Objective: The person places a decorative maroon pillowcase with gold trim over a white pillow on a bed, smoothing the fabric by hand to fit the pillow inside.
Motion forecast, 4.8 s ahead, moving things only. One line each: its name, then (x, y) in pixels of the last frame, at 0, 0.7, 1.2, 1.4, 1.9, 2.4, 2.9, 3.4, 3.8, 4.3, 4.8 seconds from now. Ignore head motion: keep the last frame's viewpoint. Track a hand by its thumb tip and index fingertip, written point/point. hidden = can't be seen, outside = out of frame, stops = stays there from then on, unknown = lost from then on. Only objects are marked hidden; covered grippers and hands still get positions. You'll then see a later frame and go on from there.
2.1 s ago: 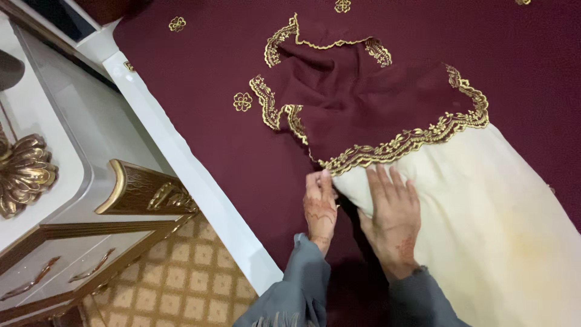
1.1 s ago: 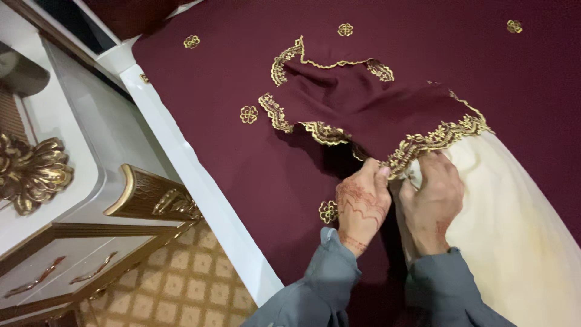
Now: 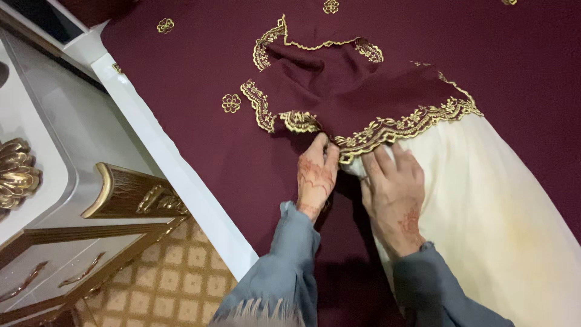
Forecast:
maroon pillowcase with gold trim: (350, 93) (350, 113) (343, 117) (338, 117) (349, 122) (343, 122) (354, 118) (432, 37) (333, 72) (324, 90) (319, 103)
white pillow: (472, 209) (475, 221) (480, 223) (480, 223) (480, 223) (449, 233) (466, 223) (579, 175) (506, 181) (398, 198) (373, 201)
left hand: (334, 144)/(330, 149) (360, 197)/(351, 203) (354, 210)/(339, 191) (387, 183)/(368, 146) (397, 208)/(411, 171) (396, 206)/(404, 170) (388, 213)/(394, 178) (433, 159)/(426, 123) (338, 145)/(312, 118) (309, 172)/(300, 149) (306, 163)/(295, 146)
right hand: (365, 181)/(368, 148) (351, 197)/(354, 177) (401, 164)/(425, 142) (399, 136)/(418, 113) (426, 171)/(436, 143) (437, 124)/(468, 115) (450, 136)/(478, 130) (514, 91)/(558, 52) (359, 166)/(374, 116) (319, 217)/(325, 165) (318, 187)/(323, 155)

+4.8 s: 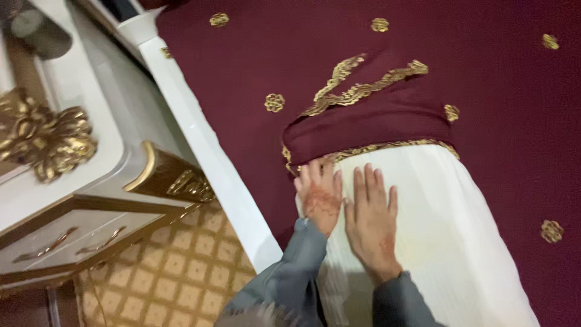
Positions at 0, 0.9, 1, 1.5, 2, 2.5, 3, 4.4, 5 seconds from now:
maroon pillowcase with gold trim: (368, 118) (356, 121) (359, 122) (370, 141) (373, 146) (371, 147) (388, 141) (426, 129) (417, 125)
white pillow: (413, 232) (398, 242) (398, 242) (398, 242) (398, 242) (410, 270) (436, 269) (452, 259) (430, 243)
left hand: (339, 175)/(332, 155) (337, 203)/(340, 183) (337, 203)/(341, 186) (365, 206)/(358, 194) (389, 202)/(394, 186) (398, 214)/(398, 202) (430, 190)/(451, 161) (360, 180)/(375, 150) (379, 180)/(389, 155)
right hand: (348, 202)/(361, 172) (376, 174)/(375, 149) (385, 185)/(382, 162) (412, 193)/(411, 173) (462, 183)/(466, 166) (454, 198)/(462, 183) (470, 203)/(478, 201) (371, 207)/(376, 194) (374, 184)/(385, 168)

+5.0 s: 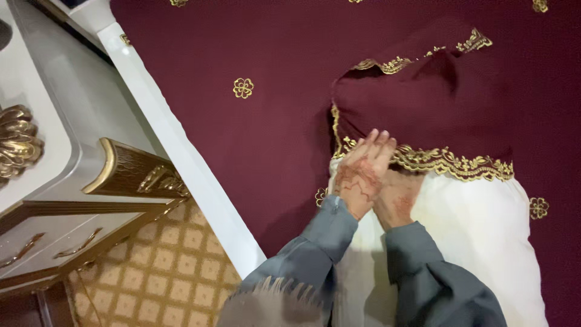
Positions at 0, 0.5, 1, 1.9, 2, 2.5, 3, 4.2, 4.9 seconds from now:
maroon pillowcase with gold trim: (422, 104) (432, 107) (435, 102) (435, 95) (438, 96) (435, 104) (451, 105) (442, 107) (438, 116)
white pillow: (440, 241) (450, 240) (447, 238) (439, 230) (443, 231) (428, 235) (432, 241) (440, 256) (442, 266)
left hand: (378, 166)/(390, 138) (377, 181)/(395, 157) (337, 154)/(333, 123) (347, 160)/(347, 124) (352, 162)/(355, 129) (361, 187)/(364, 161) (373, 171)/(375, 145) (417, 195)/(444, 167) (413, 201)/(443, 171)
right hand: (371, 169)/(383, 151) (393, 162)/(405, 151) (375, 159)/(385, 149) (375, 160)/(380, 152) (384, 156)/(390, 147) (405, 167)/(410, 163) (413, 164)/(414, 163) (441, 184)/(444, 186) (474, 195)/(517, 195)

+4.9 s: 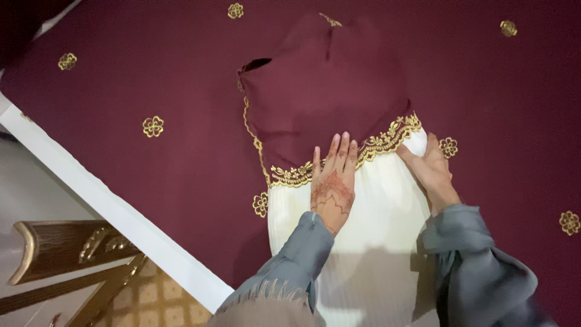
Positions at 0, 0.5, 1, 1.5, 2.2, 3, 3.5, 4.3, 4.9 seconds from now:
maroon pillowcase with gold trim: (325, 95) (318, 83) (292, 61) (283, 69) (298, 98) (331, 88) (336, 87) (357, 82) (364, 79)
white pillow: (372, 227) (362, 222) (376, 215) (377, 224) (396, 217) (400, 206) (416, 204) (425, 194) (419, 191)
left hand: (342, 177)/(352, 141) (349, 131)/(360, 85) (359, 113)/(370, 72) (358, 105)/(369, 66) (386, 181)/(391, 153) (343, 168)/(349, 142) (341, 178)/(346, 148) (330, 171)/(306, 147) (309, 169)/(307, 162)
right hand: (396, 148)/(433, 133) (381, 140)/(394, 124) (366, 165)/(388, 110) (358, 172)/(362, 121) (377, 160)/(385, 148) (390, 163)/(409, 134) (341, 185)/(348, 158) (338, 179)/(353, 151) (334, 196)/(339, 164)

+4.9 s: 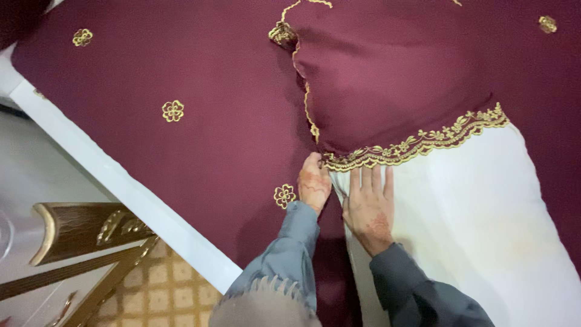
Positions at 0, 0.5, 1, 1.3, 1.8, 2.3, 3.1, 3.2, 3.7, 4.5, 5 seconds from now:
maroon pillowcase with gold trim: (395, 77) (392, 77) (351, 78) (355, 83) (350, 89) (353, 98) (350, 101) (347, 99) (363, 56) (348, 81) (350, 74)
white pillow: (445, 204) (449, 203) (417, 187) (425, 200) (425, 200) (425, 200) (421, 227) (432, 236) (504, 231) (479, 224) (490, 217)
left hand: (323, 167)/(322, 158) (351, 174)/(348, 168) (315, 185)/(312, 177) (316, 188)/(309, 172) (363, 162)/(369, 137) (375, 185)/(372, 172) (375, 191)/(382, 155) (383, 184)/(389, 141) (430, 109)/(437, 78) (419, 163)/(437, 128) (374, 154)/(355, 144)
right hand: (349, 198)/(358, 166) (384, 166)/(384, 158) (339, 161)/(344, 155) (368, 147)/(382, 137) (419, 129)/(415, 126) (431, 145)/(436, 147) (425, 163)/(443, 152) (423, 161)/(438, 147) (438, 147)/(465, 103) (433, 145)/(448, 141) (442, 133)/(457, 123)

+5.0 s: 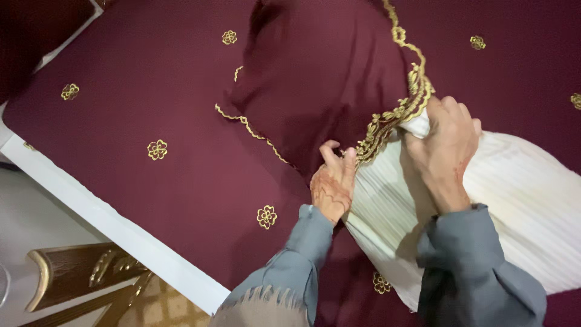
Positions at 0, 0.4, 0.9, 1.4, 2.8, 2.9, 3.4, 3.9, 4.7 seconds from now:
maroon pillowcase with gold trim: (322, 86) (307, 78) (305, 121) (317, 117) (312, 155) (306, 153) (313, 154) (307, 159) (304, 162)
white pillow: (440, 186) (468, 152) (437, 177) (452, 184) (454, 184) (452, 182) (456, 188) (453, 187) (451, 189)
left hand: (353, 153)/(337, 147) (367, 158)/(368, 154) (326, 210)/(322, 210) (373, 192)/(364, 161) (380, 150)/(355, 136) (377, 146)/(356, 136) (416, 178)/(415, 176) (382, 180)/(376, 177) (380, 195)/(374, 197)
right hand: (408, 126)/(419, 115) (383, 131)/(384, 123) (354, 221)/(349, 208) (375, 195)/(391, 156) (400, 166)/(423, 131) (397, 164)/(419, 129) (390, 172)/(392, 163) (391, 173)/(395, 172) (393, 172)/(393, 168)

